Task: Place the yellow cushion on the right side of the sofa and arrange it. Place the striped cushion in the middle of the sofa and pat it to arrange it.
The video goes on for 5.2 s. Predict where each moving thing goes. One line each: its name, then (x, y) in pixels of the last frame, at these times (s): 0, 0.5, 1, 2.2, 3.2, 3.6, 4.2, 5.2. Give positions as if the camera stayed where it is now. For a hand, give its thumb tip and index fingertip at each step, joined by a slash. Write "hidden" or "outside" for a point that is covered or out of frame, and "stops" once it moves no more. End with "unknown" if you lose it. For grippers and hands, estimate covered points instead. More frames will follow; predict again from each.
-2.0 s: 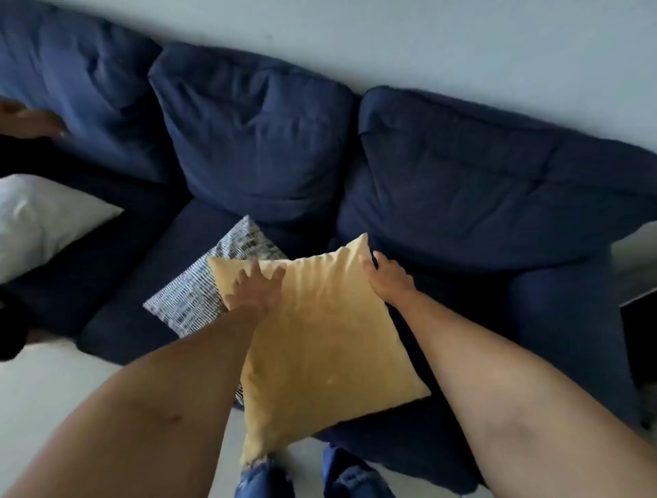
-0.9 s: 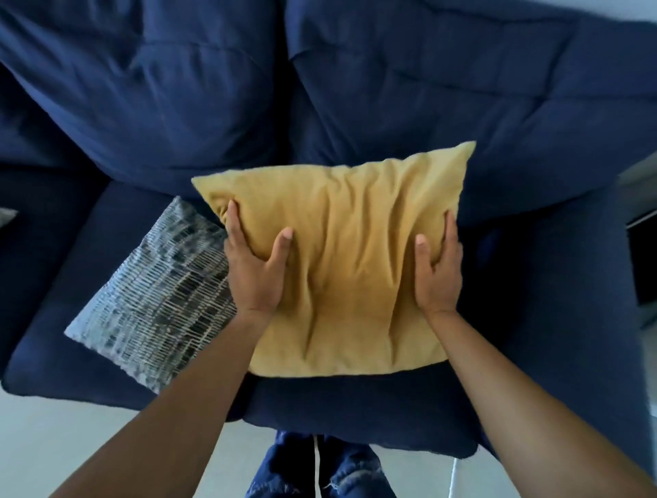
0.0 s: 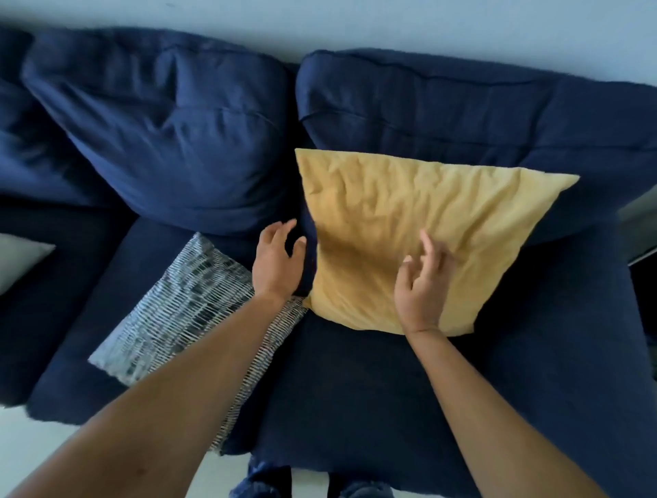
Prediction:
black and white striped cushion: (190, 323) (190, 323) (195, 333) (175, 217) (171, 194) (183, 199) stops
left hand: (300, 235)/(290, 217) (172, 293)/(176, 280) (178, 292)/(169, 270) (111, 164)/(104, 164) (76, 129)/(73, 136) (146, 178)/(143, 152) (130, 164)/(122, 140) (166, 196)/(148, 154)
right hand: (411, 258)/(423, 234) (259, 305)/(274, 293) (244, 323)/(280, 328) (232, 187)/(266, 187) (243, 153)/(251, 162) (165, 176)/(159, 148) (199, 179)/(209, 151) (180, 191)/(184, 160)

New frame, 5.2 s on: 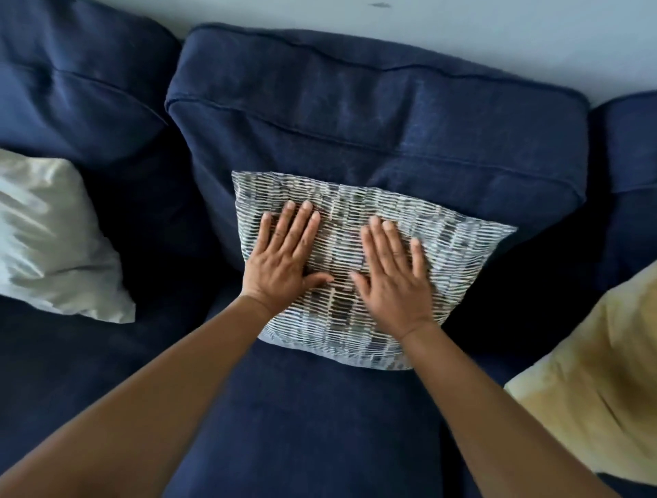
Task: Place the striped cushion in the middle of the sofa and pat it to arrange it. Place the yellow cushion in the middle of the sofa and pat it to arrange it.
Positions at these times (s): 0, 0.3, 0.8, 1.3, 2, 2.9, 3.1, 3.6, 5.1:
yellow cushion: (611, 385) (611, 385) (611, 385) (611, 385) (611, 385) outside outside outside outside
left hand: (332, 274)/(309, 213) (307, 238)/(269, 196) (271, 206)/(246, 172) (299, 236)/(286, 197) (358, 283)/(355, 248) outside/(619, 280) outside outside outside
right hand: (356, 269)/(373, 226) (420, 263)/(460, 229) (448, 255)/(475, 218) (417, 260)/(436, 220) (563, 333)/(567, 308) outside outside outside outside

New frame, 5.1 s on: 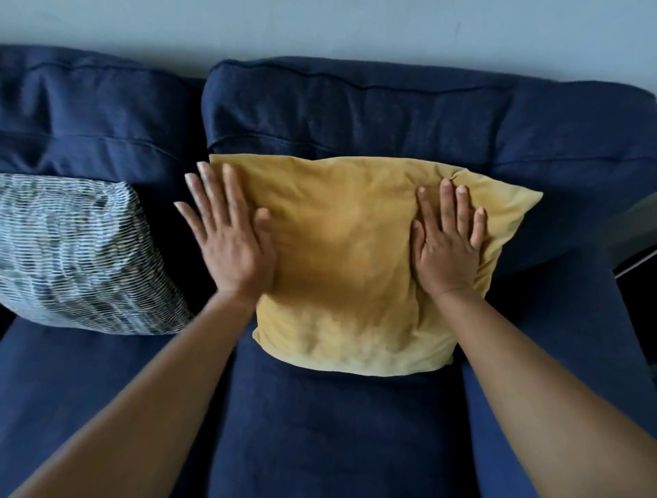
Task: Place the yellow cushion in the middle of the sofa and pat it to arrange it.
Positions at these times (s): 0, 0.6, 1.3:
left hand: (257, 206)/(221, 173) (336, 251)/(330, 215) (342, 219)/(334, 183)
right hand: (420, 223)/(429, 190) (382, 268)/(406, 227) (372, 238)/(379, 199)

